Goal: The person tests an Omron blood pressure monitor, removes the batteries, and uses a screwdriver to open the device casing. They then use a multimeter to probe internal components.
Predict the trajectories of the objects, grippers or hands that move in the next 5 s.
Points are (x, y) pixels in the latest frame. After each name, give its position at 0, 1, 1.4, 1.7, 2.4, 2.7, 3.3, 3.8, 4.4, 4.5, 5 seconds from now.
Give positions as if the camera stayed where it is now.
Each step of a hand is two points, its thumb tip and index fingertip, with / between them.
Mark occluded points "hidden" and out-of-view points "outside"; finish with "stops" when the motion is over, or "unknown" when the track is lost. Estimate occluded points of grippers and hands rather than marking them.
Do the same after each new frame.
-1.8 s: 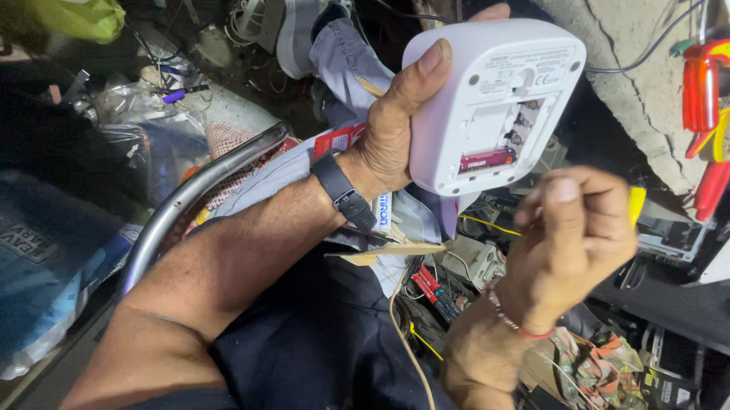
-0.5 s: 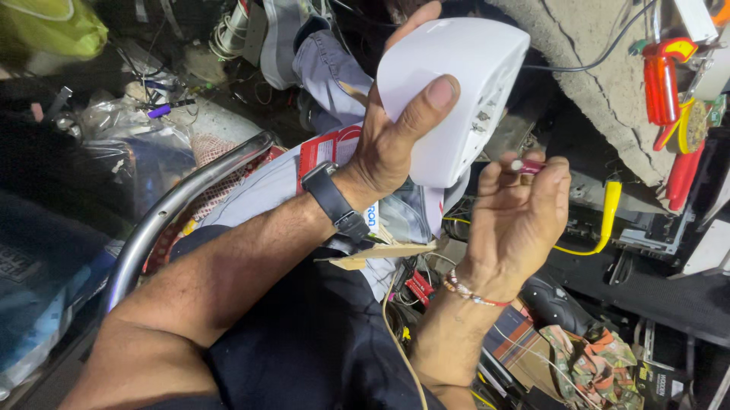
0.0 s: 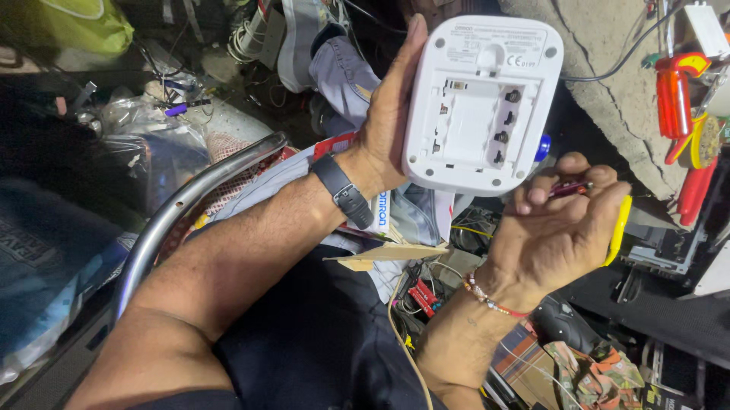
white Omron blood pressure monitor: (481, 105) (485, 116) (488, 110) (483, 107) (475, 101) (470, 97) (472, 93) (475, 92) (482, 110) stops
red AA battery: (567, 189) (466, 259) (446, 218) (446, 228) (584, 28) outside hidden hidden hidden hidden hidden
left hand: (412, 24)/(509, 52) (448, 70)/(493, 46) (453, 82)/(465, 41) (445, 68)/(472, 41) (420, 34)/(485, 41) (413, 32)/(477, 41) (410, 21)/(488, 41) (394, 10)/(495, 38) (421, 23)/(508, 55) (424, 25)/(508, 53) (424, 35)/(489, 39)
right hand: (616, 194)/(593, 173) (442, 205)/(486, 188) (420, 174)/(450, 156) (424, 175)/(448, 185) (655, 66)/(689, 43) outside (695, 59)/(652, 51) (484, 163)/(547, 99) (485, 183)/(544, 124) (488, 182)/(546, 122) (497, 179)/(579, 109)

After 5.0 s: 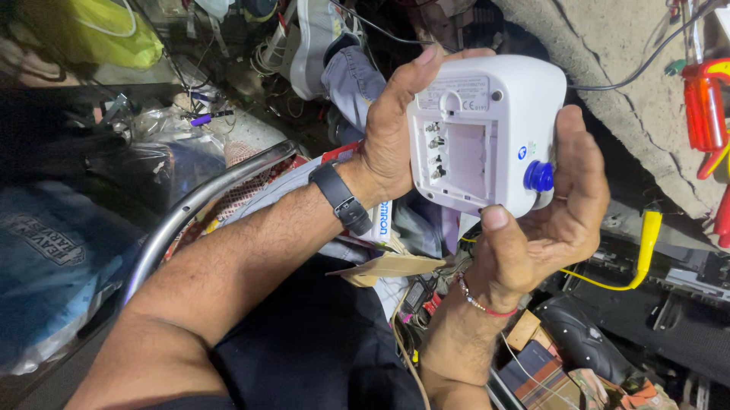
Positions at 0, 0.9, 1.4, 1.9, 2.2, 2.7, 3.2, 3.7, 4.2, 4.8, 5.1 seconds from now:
white Omron blood pressure monitor: (485, 134) (526, 183) (518, 165) (510, 146) (511, 151) (512, 142) (509, 146) (506, 142) (506, 143) (511, 137) (521, 157)
red-handled blade tool: hidden hidden hidden hidden outside (702, 103) (647, 157) (713, 205) (676, 219) (712, 223) (636, 253)
left hand: (424, 57)/(494, 60) (532, 215)/(532, 107) (508, 184)/(499, 86) (504, 192)/(478, 79) (506, 193)/(481, 86) (514, 182)/(479, 75) (512, 181)/(476, 77) (514, 179)/(478, 77) (502, 187)/(475, 83) (501, 181)/(464, 73) (511, 207)/(506, 100)
right hand: (497, 203)/(585, 133) (602, 188)/(611, 147) outside (659, 57)/(678, 43) (700, 54)/(726, 36) outside (654, 122)/(667, 119) (704, 170)/(712, 170) (687, 175)/(677, 183) (696, 185)/(682, 179) (642, 236)/(615, 222)

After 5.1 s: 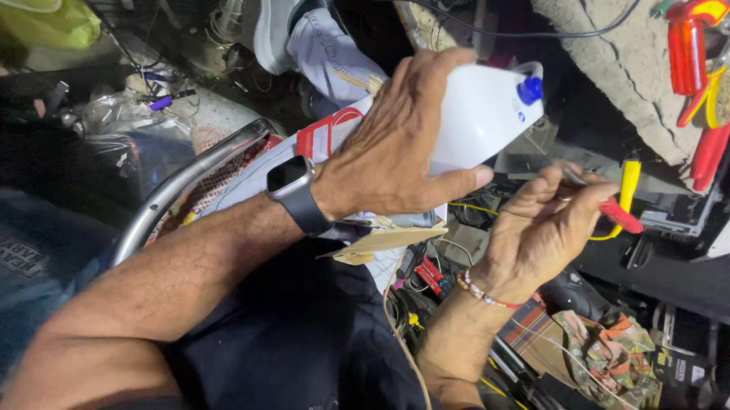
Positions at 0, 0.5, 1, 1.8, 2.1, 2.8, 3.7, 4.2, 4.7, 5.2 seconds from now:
white Omron blood pressure monitor: (479, 116) (473, 111) (467, 121) (472, 134) (475, 139) stops
red-handled blade tool: (608, 206) (506, 227) (525, 230) (496, 226) (487, 222) (473, 225) (480, 224) (474, 224) (470, 228) (478, 224)
left hand: (475, 173)/(457, 51) (438, 166)/(458, 45) (439, 181)/(447, 59) (416, 176)/(467, 78) (419, 175)/(473, 91) (413, 177)/(470, 91) (411, 177)/(467, 90) (421, 178)/(469, 93) (416, 179)/(466, 92) (418, 179)/(464, 91)
right hand: (613, 188)/(587, 176) (474, 187)/(492, 183) (491, 189)/(509, 192) (454, 185)/(475, 185) (448, 180)/(466, 184) (444, 178)/(462, 188) stops

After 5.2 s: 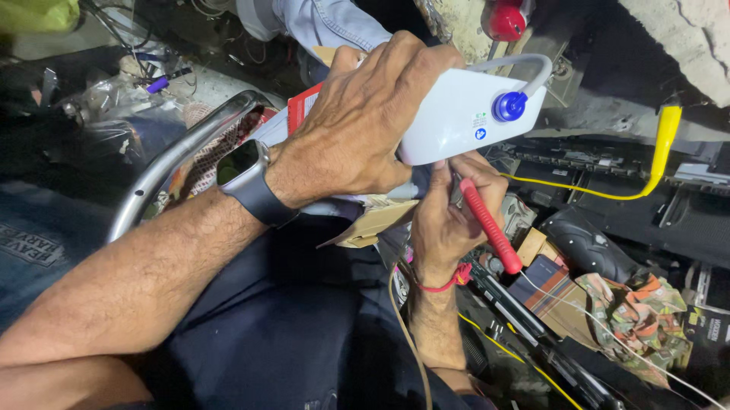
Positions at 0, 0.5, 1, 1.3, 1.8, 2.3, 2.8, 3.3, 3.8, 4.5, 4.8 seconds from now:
red-handled blade tool: (479, 206) (478, 210) (473, 206) (479, 208) (535, 207) (519, 199) (525, 192) (530, 186) (527, 183) (534, 182) (528, 185)
left hand: (409, 159)/(452, 52) (402, 159)/(452, 54) (399, 159)/(450, 53) (398, 160)/(448, 57) (405, 162)/(441, 47) (403, 159)/(442, 47) (406, 162)/(442, 51) (400, 157)/(440, 53) stops
right hand: (440, 159)/(457, 169) (441, 157)/(459, 167) (437, 158)/(456, 168) (438, 158)/(457, 169) (487, 161)/(507, 169) (467, 156)/(490, 164) (464, 145)/(490, 156) (469, 141)/(491, 154) (468, 136)/(492, 145) (472, 144)/(497, 152) (467, 141)/(492, 152)

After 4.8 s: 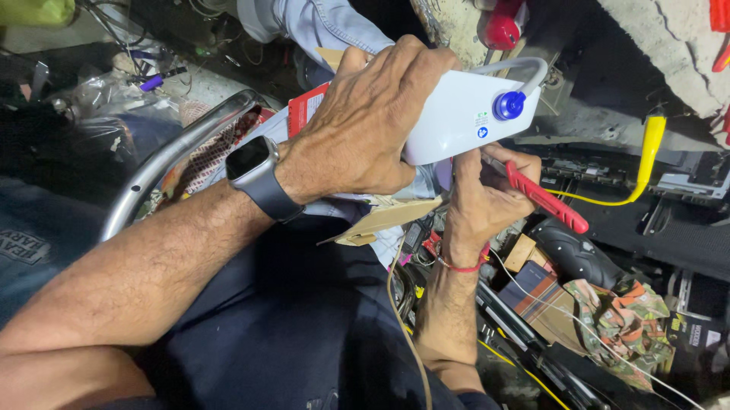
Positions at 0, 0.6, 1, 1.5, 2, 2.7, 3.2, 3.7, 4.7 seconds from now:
white Omron blood pressure monitor: (469, 116) (468, 114) (467, 112) (468, 110) (466, 111) (462, 106) (463, 109) (467, 95) (456, 153)
red-handled blade tool: (527, 186) (535, 190) (529, 202) (483, 203) (481, 201) (479, 201) (474, 201) (510, 221) (532, 244)
left hand: (400, 155)/(446, 59) (401, 161)/(444, 56) (405, 160)/(445, 53) (404, 155)/(446, 54) (411, 155)/(446, 54) (427, 150)/(443, 50) (415, 152)/(444, 50) (450, 160)/(436, 10) (452, 210)/(458, 107)
right hand: (468, 143)/(492, 154) (478, 148)/(500, 157) (488, 150)/(508, 157) (461, 151)/(481, 159) (467, 151)/(482, 158) (464, 144)/(480, 156) (459, 149)/(472, 157) (498, 167)/(515, 177) (545, 207)/(542, 190)

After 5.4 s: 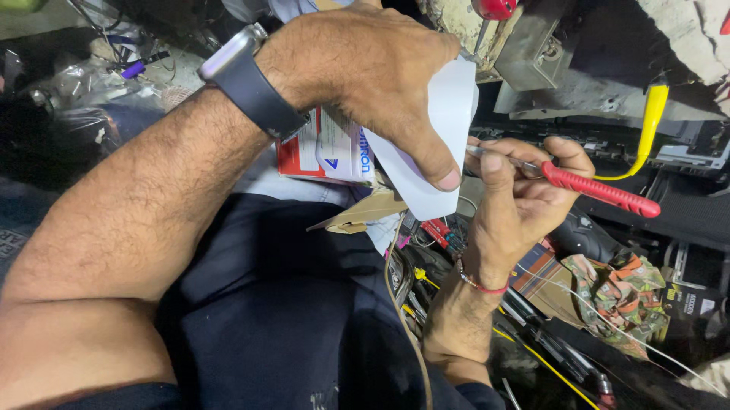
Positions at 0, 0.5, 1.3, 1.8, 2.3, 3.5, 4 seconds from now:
white Omron blood pressure monitor: (431, 137) (428, 140) (432, 138) (429, 138) (429, 144) (421, 148) (426, 151)
red-handled blade tool: (565, 179) (551, 187) (557, 192) (503, 219) (514, 208) (520, 217) outside
left hand: (433, 187)/(412, 84) (427, 187)/(412, 79) (430, 186)/(414, 80) (427, 186)/(413, 86) (430, 192)/(421, 89) (419, 198)/(425, 89) (420, 205)/(422, 96)
right hand: (492, 157)/(548, 147) (476, 154)/(520, 165) (481, 166)/(523, 170) (460, 167)/(490, 180) (471, 177)/(489, 179) (460, 177)/(490, 185) outside

